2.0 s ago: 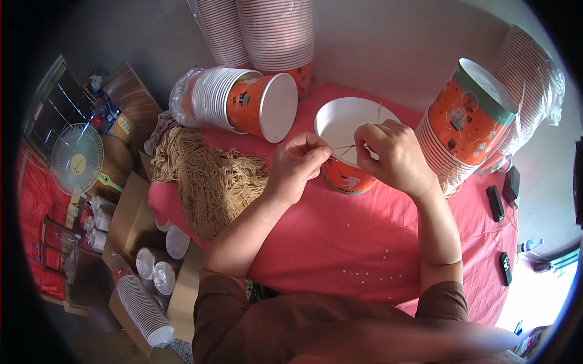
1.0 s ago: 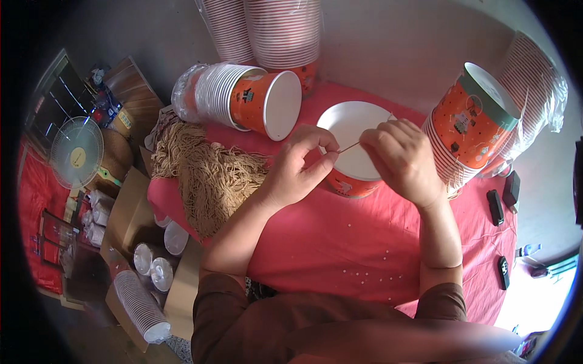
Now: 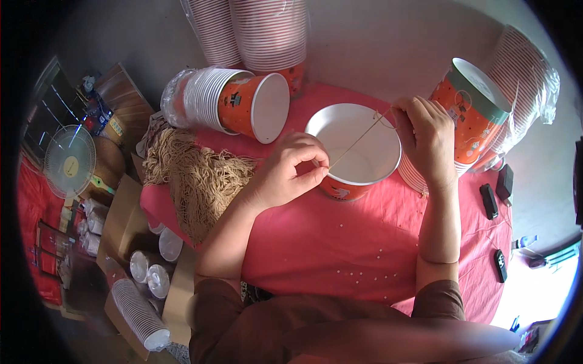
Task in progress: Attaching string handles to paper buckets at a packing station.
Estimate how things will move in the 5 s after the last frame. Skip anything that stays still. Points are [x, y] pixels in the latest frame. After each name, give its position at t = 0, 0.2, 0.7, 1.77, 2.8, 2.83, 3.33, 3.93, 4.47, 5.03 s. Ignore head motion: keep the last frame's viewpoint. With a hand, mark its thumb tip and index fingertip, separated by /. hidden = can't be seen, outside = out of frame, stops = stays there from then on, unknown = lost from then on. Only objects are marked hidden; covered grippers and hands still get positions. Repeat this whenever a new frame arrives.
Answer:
orange paper bucket: [353, 151] [355, 151] [357, 153] [489, 81] [466, 109] stops
tan string handle: [360, 139] [359, 140] [395, 100] hidden hidden hidden hidden hidden hidden hidden
orange paper bucket: [256, 106] [256, 106] [256, 106] [256, 106] [256, 106] [256, 106] [256, 106] [256, 106] [294, 113] [326, 130]
left hand: [324, 172]/[322, 169] [327, 178]/[323, 170] [315, 144]/[311, 137] [325, 165]/[322, 156] [323, 167]/[321, 162] [323, 167]/[321, 162] [321, 168]/[319, 162] [270, 120]/[258, 116] [268, 127]/[260, 129] [287, 125]/[287, 129]
right hand: [398, 110]/[400, 108] [398, 111]/[402, 109] [400, 141]/[403, 130] [534, 71]/[523, 80] [499, 86]/[495, 106] [499, 86]/[495, 106] [512, 79]/[512, 69] [315, 176]/[312, 165] [319, 176]/[313, 150] [330, 171]/[331, 164]

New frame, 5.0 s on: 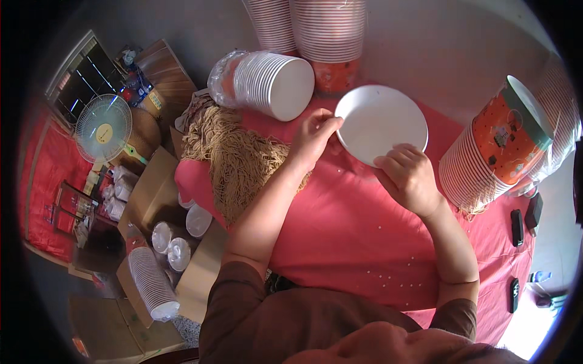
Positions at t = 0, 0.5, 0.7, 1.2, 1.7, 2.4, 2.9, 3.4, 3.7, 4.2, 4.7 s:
orange paper bucket: [380, 130] [386, 142] [386, 141] [387, 141] [386, 141] [387, 141] [388, 140] [389, 143] [388, 144] [390, 144] [399, 146]
left hand: [340, 119]/[339, 123] [299, 102]/[301, 104] [295, 130]/[294, 129] [300, 146]/[299, 141] [302, 146]/[297, 142] [304, 143]/[299, 138] [370, 181]/[368, 178] [365, 182]/[366, 180] [363, 181]/[361, 181] [367, 181]/[364, 181] [371, 187]/[367, 187]
right hand: [378, 171]/[380, 165] [371, 173]/[386, 172] [371, 172]/[386, 172] [376, 173]/[383, 168] [375, 172]/[383, 168] [375, 171]/[383, 169] [370, 180]/[379, 163] [383, 183]/[393, 173] [383, 183]/[391, 174] [382, 182]/[388, 172] [391, 180]/[382, 175]

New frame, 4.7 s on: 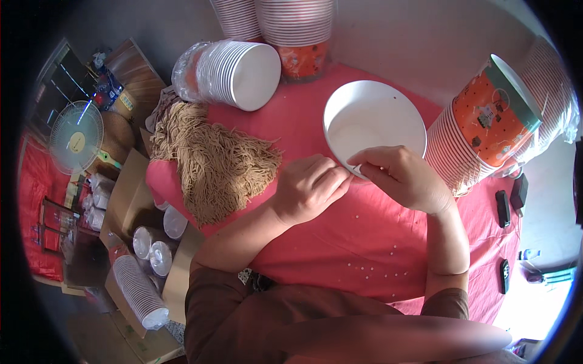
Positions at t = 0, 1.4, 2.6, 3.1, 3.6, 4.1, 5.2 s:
orange paper bucket: [373, 130] [388, 141] stops
tan string handle: [354, 170] [416, 184] [361, 169] [360, 159] [375, 159] [360, 147] [365, 174]
left hand: [346, 175]/[341, 176] [333, 163]/[341, 159] [336, 152]/[338, 148] [354, 147]/[354, 146] [358, 161]/[362, 154] [344, 138]/[349, 141] [355, 158]/[359, 154]
right hand: [366, 167]/[357, 162] [561, 177]/[554, 167] [381, 164]/[389, 162] [373, 154]/[374, 148] [384, 158]/[372, 139] [372, 155]/[377, 144] [371, 155]/[376, 151]

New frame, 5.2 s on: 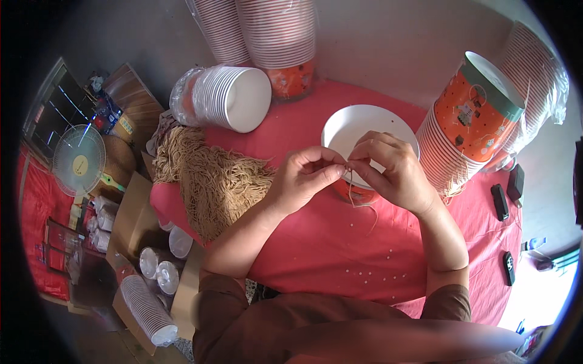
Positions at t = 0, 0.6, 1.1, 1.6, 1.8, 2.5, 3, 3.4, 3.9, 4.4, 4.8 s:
tan string handle: [351, 184] [347, 188] [350, 188] [347, 188] [343, 186] [342, 181] [344, 168] [346, 163] [347, 164] [361, 157] [386, 147]
left hand: [340, 170]/[345, 165] [341, 173]/[339, 167] [344, 174]/[342, 168] [336, 164]/[336, 161] [335, 162]/[337, 161] [333, 159]/[339, 159] [332, 157]/[332, 157] [336, 167]/[335, 169] [343, 169]/[341, 160] [344, 170]/[341, 167] [349, 179]/[346, 177]
right hand: [355, 165]/[359, 161] [354, 168]/[354, 164] [351, 172]/[357, 171] [344, 175]/[350, 163] [347, 173]/[347, 161] [349, 167]/[351, 160] [356, 161]/[361, 157] [358, 161]/[361, 152] [353, 175]/[352, 161] [385, 158]/[382, 143] [425, 120]/[426, 114]

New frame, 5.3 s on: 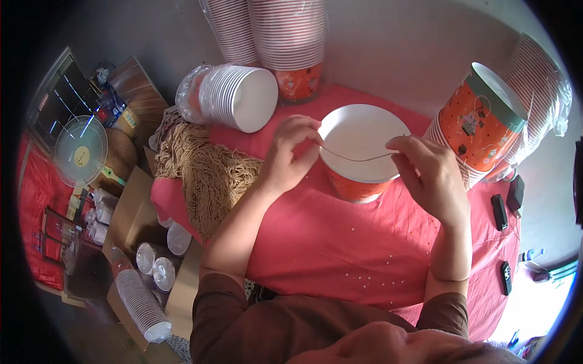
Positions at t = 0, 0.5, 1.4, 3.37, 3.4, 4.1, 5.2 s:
orange paper bucket: [363, 152] [362, 154] [367, 143] [344, 132] [345, 133] [376, 163] [378, 163]
tan string handle: [360, 160] [354, 159] hidden [386, 123] [387, 123] [388, 171] [373, 180]
left hand: [316, 148]/[321, 143] [356, 193]/[362, 187] [311, 154]/[320, 144] [310, 146]/[315, 137] [308, 145]/[313, 135] [352, 191]/[354, 180] [357, 198]/[365, 190]
right hand: [399, 157]/[397, 147] [390, 158]/[386, 148] [358, 150]/[356, 140] [402, 159]/[395, 151] [402, 160]/[395, 153] [386, 160]/[386, 155] [387, 168]/[392, 164]

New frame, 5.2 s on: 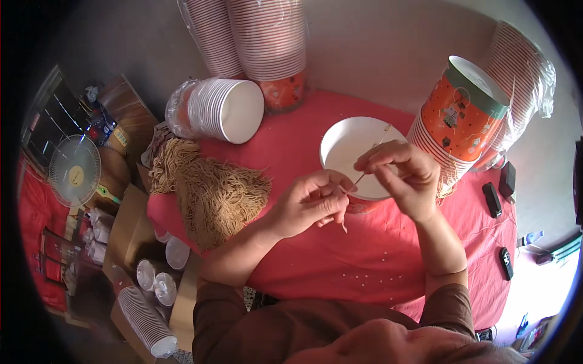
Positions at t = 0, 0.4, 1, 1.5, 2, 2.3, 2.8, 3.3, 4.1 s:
orange paper bucket: [362, 164] [362, 164] [362, 164] [364, 163] [369, 158] [374, 154] [377, 154] [378, 155] hidden
tan string handle: [359, 179] [363, 160] [385, 151] [374, 155] [383, 148] [390, 148] [396, 148] stops
left hand: [345, 198]/[353, 190] [329, 181]/[330, 185] [341, 192]/[342, 189] [332, 185]/[336, 178] [331, 193]/[337, 186] [332, 194]/[339, 187] stops
right hand: [372, 167]/[375, 163] [392, 140]/[392, 130] [353, 196]/[344, 179] [364, 180]/[363, 176] [365, 187]/[365, 183] [365, 192]/[364, 187] [364, 193]/[363, 189] stops

